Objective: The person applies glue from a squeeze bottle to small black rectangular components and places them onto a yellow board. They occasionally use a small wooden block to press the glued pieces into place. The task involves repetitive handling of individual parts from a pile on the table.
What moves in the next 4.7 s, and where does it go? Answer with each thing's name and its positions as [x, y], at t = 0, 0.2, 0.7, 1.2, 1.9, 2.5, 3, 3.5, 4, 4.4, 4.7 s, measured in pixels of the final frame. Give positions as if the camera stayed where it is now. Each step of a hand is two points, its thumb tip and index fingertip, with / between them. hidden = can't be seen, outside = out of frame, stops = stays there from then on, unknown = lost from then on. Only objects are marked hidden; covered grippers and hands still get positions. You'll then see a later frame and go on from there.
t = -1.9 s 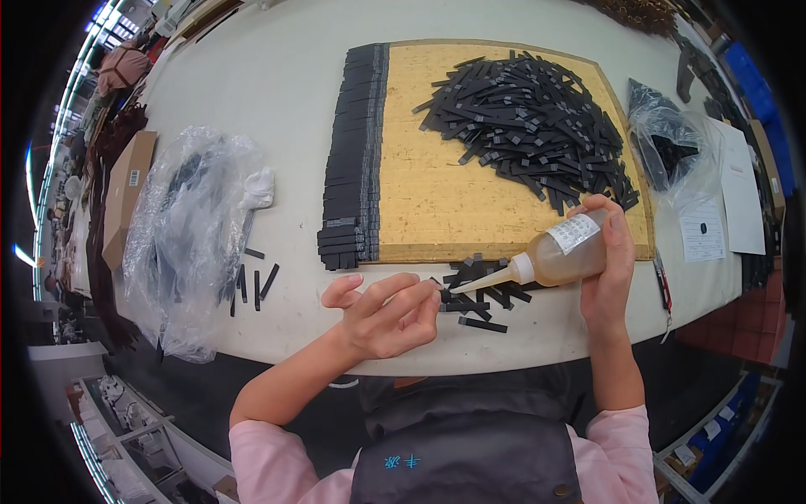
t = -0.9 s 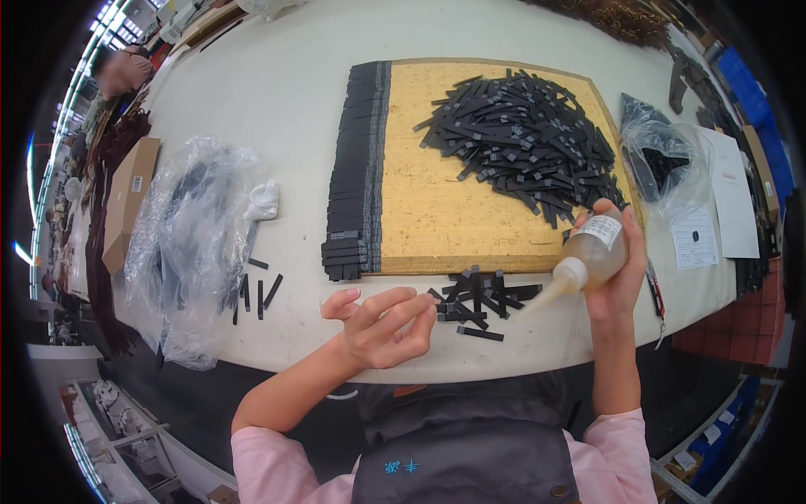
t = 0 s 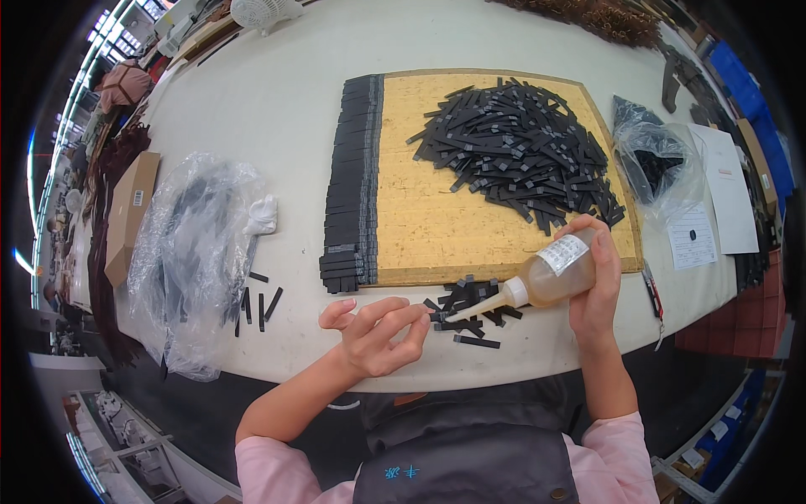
glue squeeze bottle: [555, 272] [555, 275] [556, 274] [647, 204] [569, 241] [569, 241] [569, 241] [570, 241] [572, 241] [573, 240] [622, 224]
small black rectangular strip: [436, 318] [435, 318] [437, 316] [298, 307] [336, 280] stops
left hand: [414, 313]/[418, 334] [414, 313]/[418, 332] [413, 313]/[419, 331] [298, 309]/[297, 315] [337, 294]/[342, 288] [337, 292]/[342, 285] [336, 293]/[343, 286] [324, 288]/[329, 282] [331, 307]/[339, 293] [329, 304]/[335, 291] [295, 286]/[293, 274]
right hand: [598, 233]/[574, 224] [597, 235]/[571, 227] [592, 233]/[569, 227] [684, 188]/[667, 175] [614, 203]/[592, 190] unknown

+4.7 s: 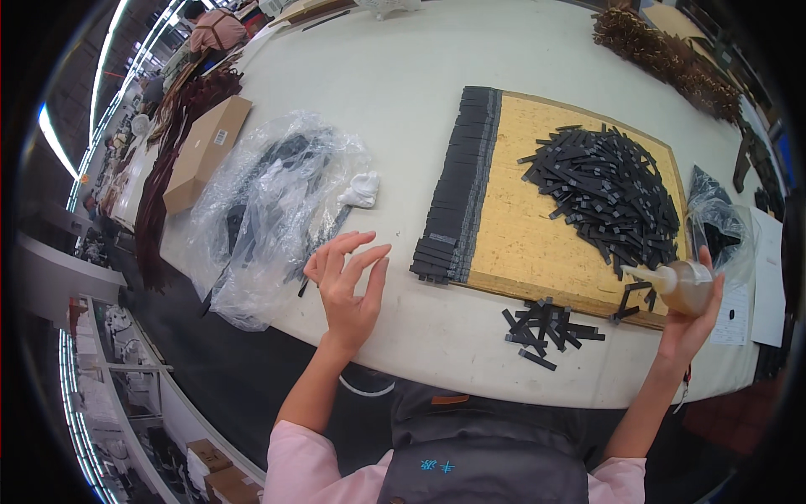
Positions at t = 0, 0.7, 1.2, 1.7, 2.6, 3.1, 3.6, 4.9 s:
glue squeeze bottle: [683, 285] [729, 369] [714, 356] stops
left hand: [384, 264]/[387, 252] [424, 233]/[431, 223] [432, 253]/[434, 246] [438, 257]/[437, 249] [432, 252]/[430, 246] [418, 279]/[417, 270] [430, 278]/[424, 269] [431, 278]/[422, 268]
right hand: [720, 274]/[704, 250] [724, 362]/[744, 363] [731, 355]/[746, 349] [465, 262]/[463, 254] [463, 265]/[458, 258] [462, 263]/[457, 259] [459, 263]/[456, 259] [456, 259]/[452, 257]

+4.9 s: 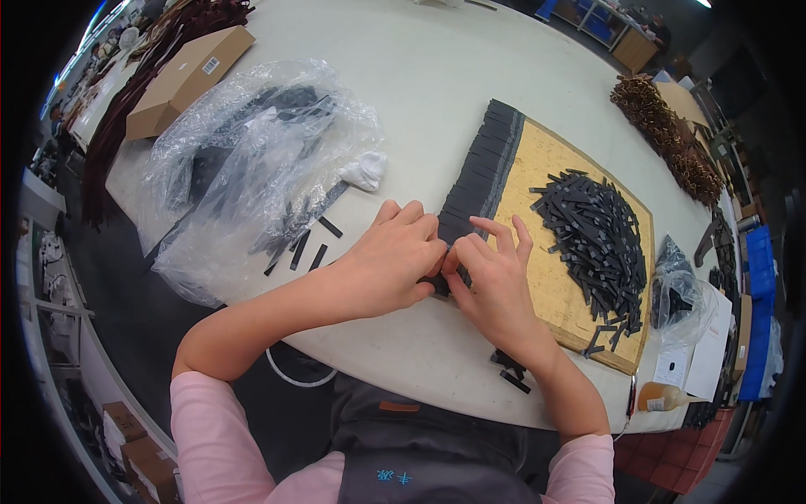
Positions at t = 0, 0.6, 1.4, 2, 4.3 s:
small black rectangular strip: [442, 277] [442, 277] [275, 294] [296, 290] [455, 213]
left hand: [424, 284]/[422, 272] [421, 287]/[419, 280] [265, 307]/[275, 302] [285, 303]/[295, 293] [345, 162]/[354, 153]
right hand: [456, 270]/[456, 268] [456, 270]/[456, 268] [452, 271]/[448, 271] [480, 248]/[478, 244] [675, 445]/[665, 440]

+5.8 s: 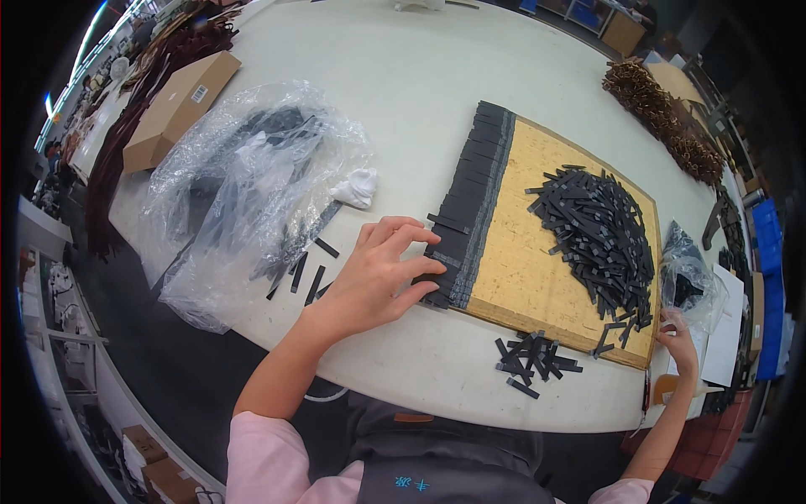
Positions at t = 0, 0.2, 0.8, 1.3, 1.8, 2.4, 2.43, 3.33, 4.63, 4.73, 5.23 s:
small tan wooden block: hidden hidden hidden hidden [710, 341] [404, 291] [395, 286] [372, 284] [385, 292] stops
left hand: [424, 288]/[438, 273] [425, 289]/[436, 272] [431, 288]/[435, 272] [408, 282]/[430, 281] [409, 280]/[432, 276] [392, 302]/[392, 288] [384, 300]/[381, 286] [381, 289]/[372, 275] [388, 297]/[388, 285] stops
right hand: [657, 337]/[659, 313] [656, 338]/[657, 311] [656, 348]/[656, 310] [667, 328]/[666, 318] [706, 337]/[710, 322] [438, 296]/[437, 269] [447, 290]/[445, 266] [457, 299]/[452, 293] [462, 306]/[451, 297] stops

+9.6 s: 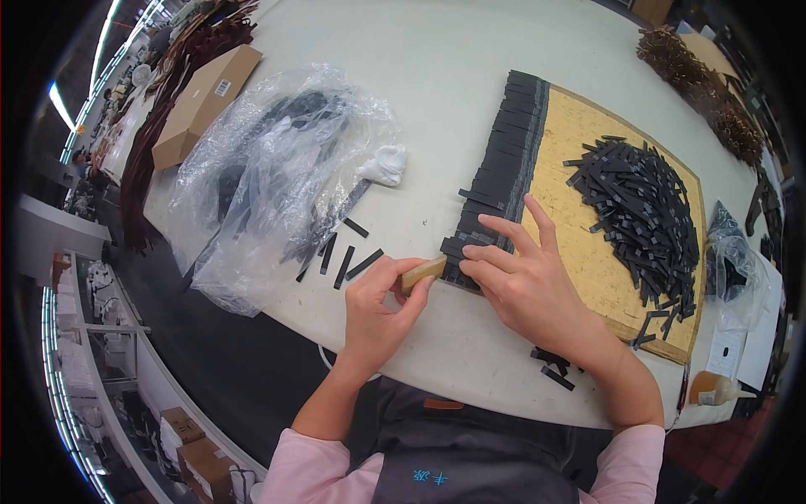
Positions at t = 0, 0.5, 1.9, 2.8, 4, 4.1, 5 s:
glue squeeze bottle: [712, 389] [712, 389] [712, 389] [712, 389] [712, 389] [712, 389] [745, 357]
small tan wooden block: [423, 272] [406, 274] [543, 240] [525, 255] [669, 387] stops
left hand: [424, 281]/[425, 263] [410, 280]/[406, 265] [432, 291]/[423, 276] [443, 287]/[440, 276] [413, 277]/[423, 264] [456, 300]/[476, 291] [592, 358]/[604, 348]
right hand: [490, 280]/[475, 271] [488, 277]/[476, 269] [538, 229]/[532, 219] [513, 248]/[508, 238] [678, 391]/[704, 382] [702, 413]/[723, 422] [748, 367]/[752, 345]

